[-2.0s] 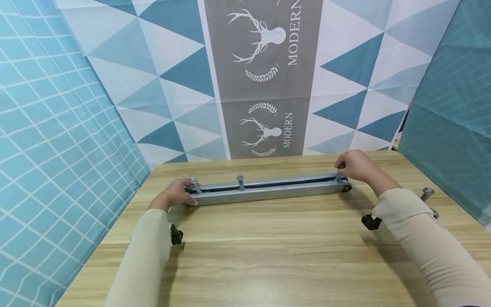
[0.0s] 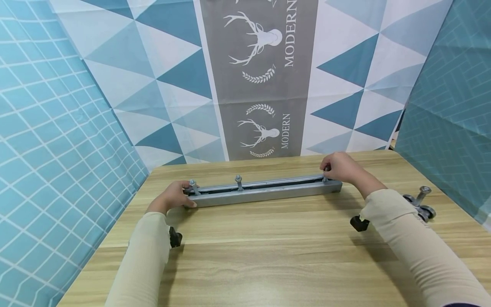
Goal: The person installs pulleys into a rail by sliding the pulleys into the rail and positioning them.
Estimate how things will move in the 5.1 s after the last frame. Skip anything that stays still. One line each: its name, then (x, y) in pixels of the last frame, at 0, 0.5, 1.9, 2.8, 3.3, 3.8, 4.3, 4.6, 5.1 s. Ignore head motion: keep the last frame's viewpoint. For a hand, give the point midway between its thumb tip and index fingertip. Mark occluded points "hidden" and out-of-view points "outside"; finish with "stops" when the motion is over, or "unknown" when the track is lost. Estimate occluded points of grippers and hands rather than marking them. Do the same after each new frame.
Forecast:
metal four-wheel pulley with bolt: (325, 179) (320, 179) (308, 180) (300, 180) (294, 181) (289, 182) (286, 182) stops
right hand: (321, 172) (316, 173) (302, 175) (294, 176) (288, 176) (284, 177) (280, 177) stops

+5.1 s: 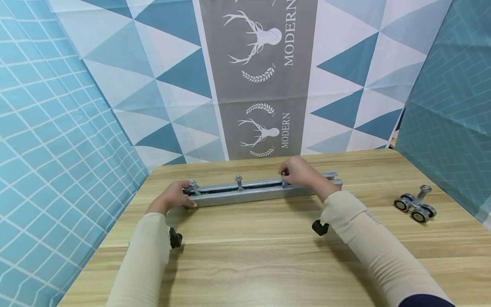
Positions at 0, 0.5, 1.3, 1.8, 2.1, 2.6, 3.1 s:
right hand: (277, 176) (276, 177) (279, 173) (291, 176) (306, 176) (335, 178) (358, 177)

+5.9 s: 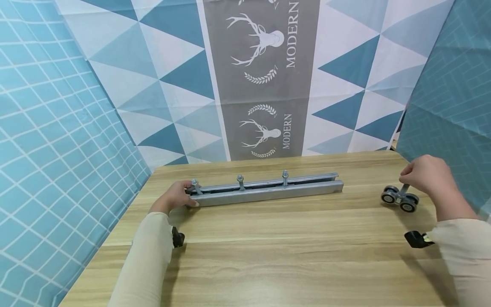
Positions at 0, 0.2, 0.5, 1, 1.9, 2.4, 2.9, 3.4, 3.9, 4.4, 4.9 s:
metal four-wheel pulley with bolt: (400, 197) (392, 196) (380, 194) (366, 185) (351, 182) (349, 182) (343, 181) (339, 180) (337, 180) (332, 179) (330, 179)
right hand: (404, 179) (394, 180) (382, 178) (369, 168) (351, 165) (346, 165) (340, 166) (335, 166) (331, 167) (327, 168) (325, 168)

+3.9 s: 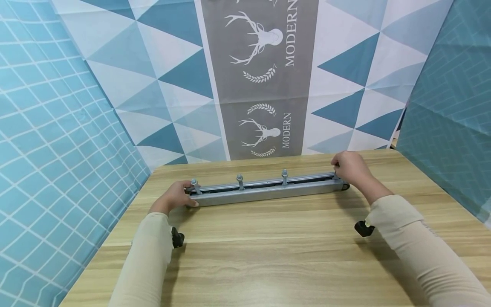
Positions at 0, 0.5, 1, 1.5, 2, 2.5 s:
metal four-wheel pulley with bolt: (337, 179) (331, 179) (329, 178) (328, 178) (325, 179) hidden
right hand: (331, 166) (327, 167) (325, 167) (323, 167) (320, 168) unknown

